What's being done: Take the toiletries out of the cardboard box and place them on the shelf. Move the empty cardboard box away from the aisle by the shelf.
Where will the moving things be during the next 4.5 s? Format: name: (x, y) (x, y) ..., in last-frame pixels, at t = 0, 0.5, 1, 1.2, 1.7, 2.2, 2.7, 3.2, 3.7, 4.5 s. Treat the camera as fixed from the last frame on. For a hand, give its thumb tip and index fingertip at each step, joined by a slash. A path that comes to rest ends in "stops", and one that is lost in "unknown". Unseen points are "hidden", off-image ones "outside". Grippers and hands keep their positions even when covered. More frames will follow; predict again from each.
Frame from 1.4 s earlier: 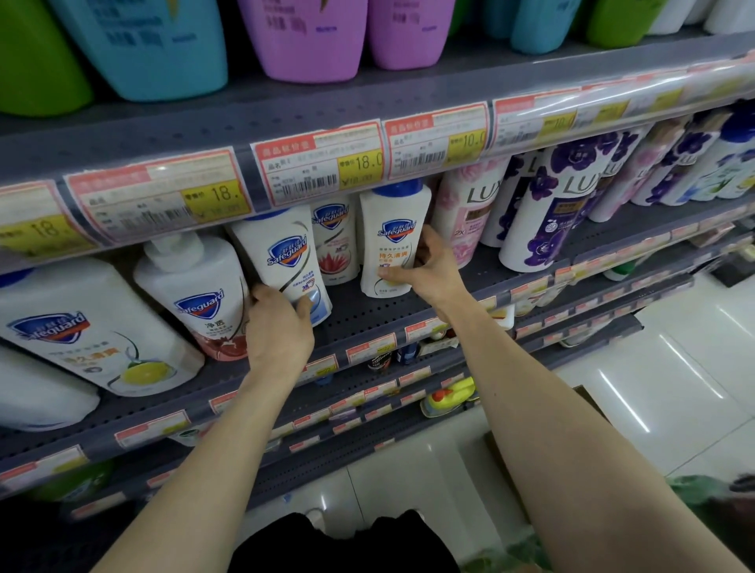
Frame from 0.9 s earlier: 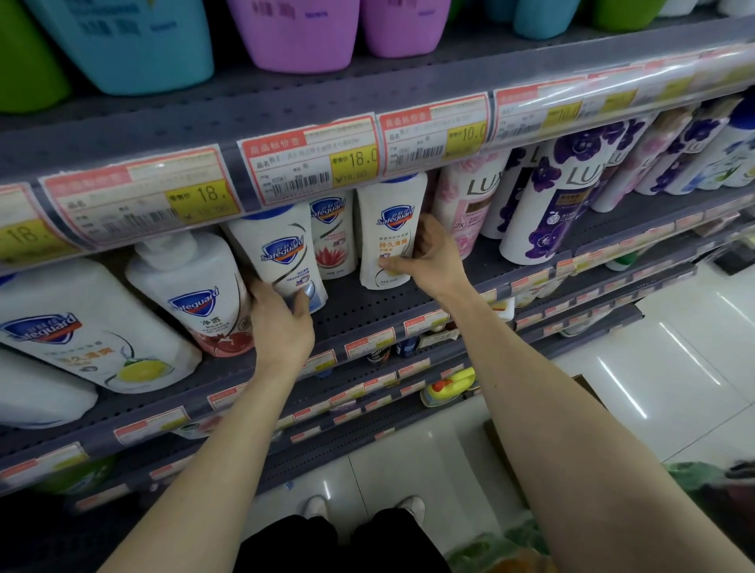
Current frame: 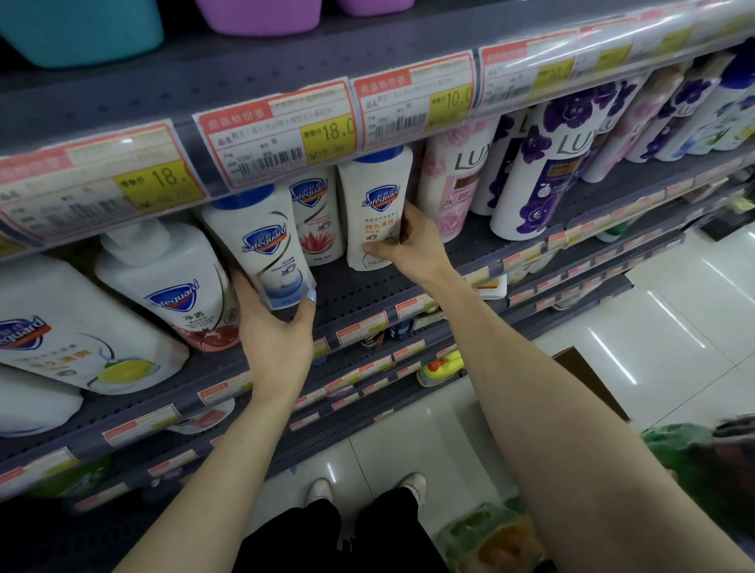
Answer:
white Safeguard bottle with blue label: (264, 245) (271, 266) (271, 266) hidden hidden hidden hidden hidden hidden hidden
open cardboard box: (583, 380) (583, 380) (583, 380) (583, 380) (583, 380) (562, 407) (591, 392) (735, 339) outside outside
left hand: (312, 289)/(254, 259) (347, 312)/(330, 291) (549, 391)/(544, 379) (596, 394)/(601, 385) (597, 375)/(579, 359) (536, 385)/(522, 368) (554, 363)/(551, 362) (680, 300)/(671, 298) outside outside
right hand: (364, 250)/(380, 212) (383, 258)/(416, 216) (586, 397)/(597, 388) (647, 431)/(655, 425) (650, 435)/(652, 442) (575, 445)/(591, 458) (616, 441)/(621, 445) outside outside outside

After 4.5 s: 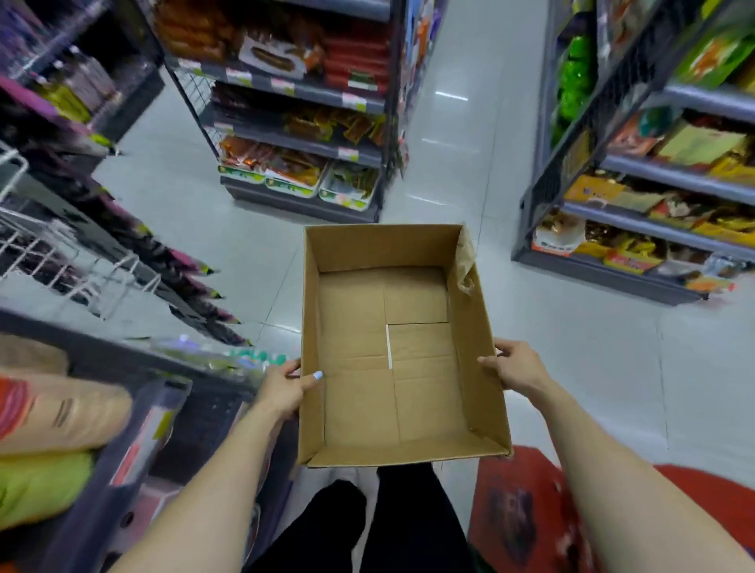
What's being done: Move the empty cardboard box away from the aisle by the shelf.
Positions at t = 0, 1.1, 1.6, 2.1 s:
open cardboard box: (395, 345) (270, 195) (268, 254) (276, 269)
left hand: (321, 377)/(313, 368) (259, 237)/(259, 244) (264, 280)/(261, 290) (277, 297)/(272, 306)
right hand: (480, 354)/(477, 344) (305, 161)/(302, 164) (291, 226)/(287, 227) (296, 243)/(292, 241)

